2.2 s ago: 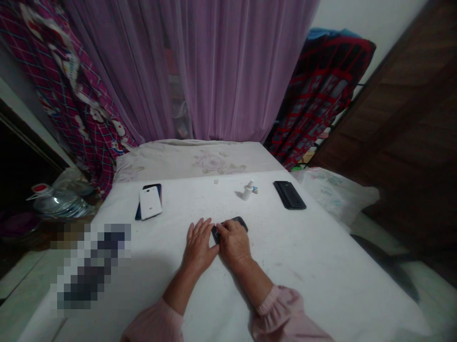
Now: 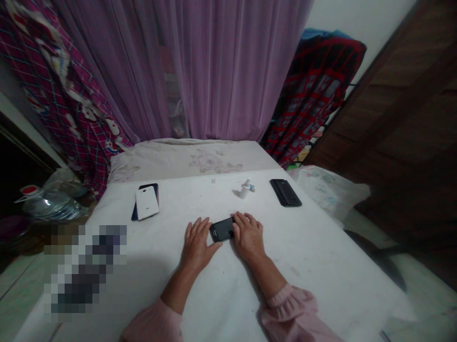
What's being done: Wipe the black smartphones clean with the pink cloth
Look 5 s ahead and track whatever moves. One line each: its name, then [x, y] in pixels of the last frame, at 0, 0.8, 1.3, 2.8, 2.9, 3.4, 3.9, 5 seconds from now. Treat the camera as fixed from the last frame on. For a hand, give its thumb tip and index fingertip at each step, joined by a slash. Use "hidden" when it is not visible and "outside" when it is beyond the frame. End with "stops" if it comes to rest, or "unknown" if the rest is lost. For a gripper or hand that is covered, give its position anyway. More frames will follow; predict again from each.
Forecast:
pink cloth: [233, 219] [219, 237] [226, 234] [226, 232] [234, 227] [243, 224] [245, 226] [233, 233]
right hand: [235, 224]/[232, 214] [224, 251]/[216, 239] [230, 247]/[224, 233] [230, 245]/[223, 231] [237, 240]/[231, 225] [244, 233]/[242, 220] [246, 230]/[245, 224] [241, 231]/[239, 226]

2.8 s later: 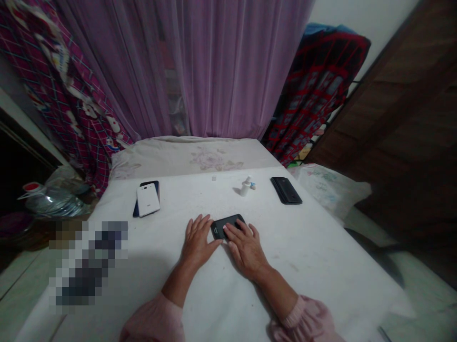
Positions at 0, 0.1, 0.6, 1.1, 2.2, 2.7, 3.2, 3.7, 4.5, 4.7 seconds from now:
pink cloth: [226, 229] [235, 224] [244, 222] [245, 223] [234, 230] [239, 219] [233, 220] [228, 222] stops
right hand: [230, 242]/[223, 228] [237, 237]/[232, 223] [244, 230]/[242, 218] [247, 228]/[245, 221] [242, 228]/[239, 223] [244, 220]/[242, 220] [236, 230]/[229, 217] [227, 230]/[225, 217] [220, 229]/[218, 217] [228, 227]/[225, 215]

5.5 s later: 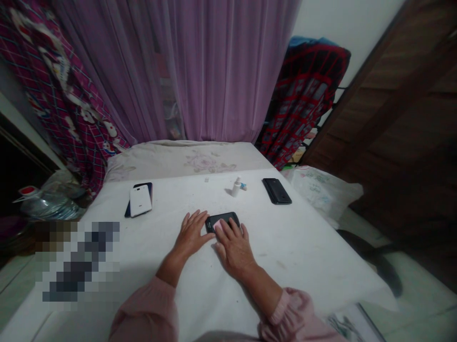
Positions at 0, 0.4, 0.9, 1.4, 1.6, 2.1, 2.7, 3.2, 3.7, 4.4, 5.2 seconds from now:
pink cloth: [219, 226] [232, 226] [232, 214] [234, 218] [236, 224] hidden hidden [234, 217] [236, 222] [216, 228] [215, 229]
right hand: [217, 243]/[215, 227] [232, 240]/[228, 225] [233, 220]/[232, 210] [234, 226]/[234, 214] [235, 232]/[234, 217] [222, 221]/[220, 211] [223, 219]/[220, 213] [234, 226]/[234, 213] [234, 235]/[234, 219] [214, 243]/[209, 231] [215, 243]/[210, 234]

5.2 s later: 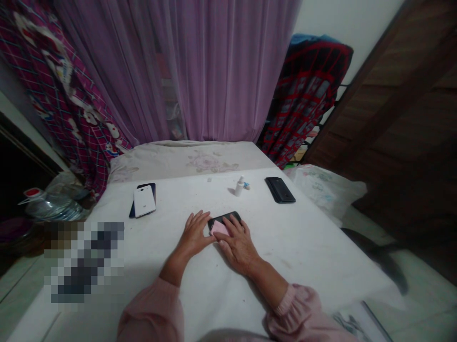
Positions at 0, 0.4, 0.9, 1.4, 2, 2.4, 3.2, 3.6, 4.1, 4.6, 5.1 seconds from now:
pink cloth: [219, 229] [240, 227] [241, 216] [241, 215] hidden hidden [229, 221] [222, 223] [213, 227] [236, 225] [217, 226]
left hand: [214, 236]/[213, 220] [215, 237]/[214, 218] [215, 237]/[214, 217] [215, 236]/[213, 218] [213, 235]/[214, 216] [214, 236]/[215, 217] [208, 228]/[212, 209] [208, 223]/[213, 219] [210, 225]/[216, 224] stops
right hand: [220, 243]/[214, 233] [242, 240]/[235, 228] [242, 222]/[238, 214] [240, 221]/[237, 213] [239, 217]/[236, 211] [225, 218]/[222, 216] [233, 218]/[229, 214] [226, 220]/[221, 215] [216, 224]/[213, 219] [241, 221]/[235, 216] [219, 223]/[216, 218]

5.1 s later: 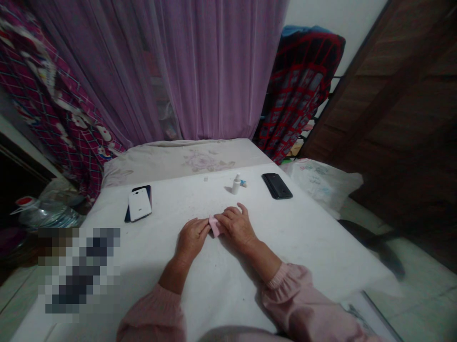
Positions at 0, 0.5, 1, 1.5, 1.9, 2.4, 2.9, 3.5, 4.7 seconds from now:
small black smartphone: [221, 224] [221, 224] [219, 220] [218, 221] [219, 221] [216, 221] [216, 220] [210, 216] [217, 212]
pink cloth: [214, 226] [236, 222] [242, 217] [244, 209] [243, 207] [225, 208] [225, 205] [232, 204] [228, 199]
left hand: [208, 224]/[214, 221] [209, 224]/[212, 221] [204, 223]/[206, 223] [209, 228]/[206, 218] [213, 236]/[212, 221] [211, 229]/[212, 224] [210, 228]/[212, 223] [202, 221]/[204, 217] [215, 219]/[219, 210]
right hand: [217, 223]/[213, 218] [240, 219]/[235, 216] [246, 218]/[241, 215] [243, 218]/[244, 206] [243, 211]/[241, 209] [228, 216]/[222, 207] [230, 214]/[222, 207] [235, 210]/[230, 204] [232, 211]/[222, 202]

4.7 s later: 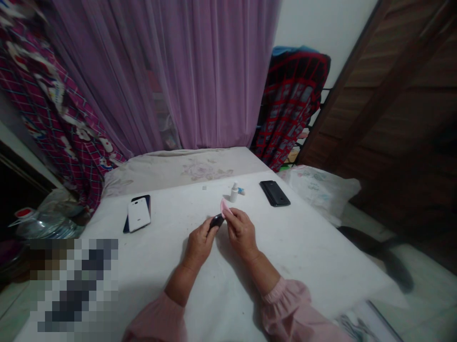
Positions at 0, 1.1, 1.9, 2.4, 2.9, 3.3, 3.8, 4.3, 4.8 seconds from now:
small black smartphone: [216, 221] [215, 233] [214, 232] [217, 230] [216, 233] [215, 233] [217, 232] [213, 229] [237, 223]
pink cloth: [226, 208] [225, 217] [216, 226] [204, 236] [230, 228] [211, 227] [235, 224] [235, 223] hidden
left hand: [214, 228]/[218, 219] [208, 248]/[205, 232] [207, 247]/[203, 232] [203, 247]/[203, 231] [206, 246]/[204, 231] [204, 248]/[204, 230] [205, 247]/[204, 231] [205, 239]/[202, 226] [221, 247]/[218, 228]
right hand: [230, 220]/[220, 210] [229, 223]/[222, 216] [222, 236]/[213, 225] [206, 246]/[197, 236] [238, 234]/[225, 226] [216, 234]/[206, 228] [240, 232]/[229, 224] [242, 232]/[233, 224] [243, 221]/[236, 219]

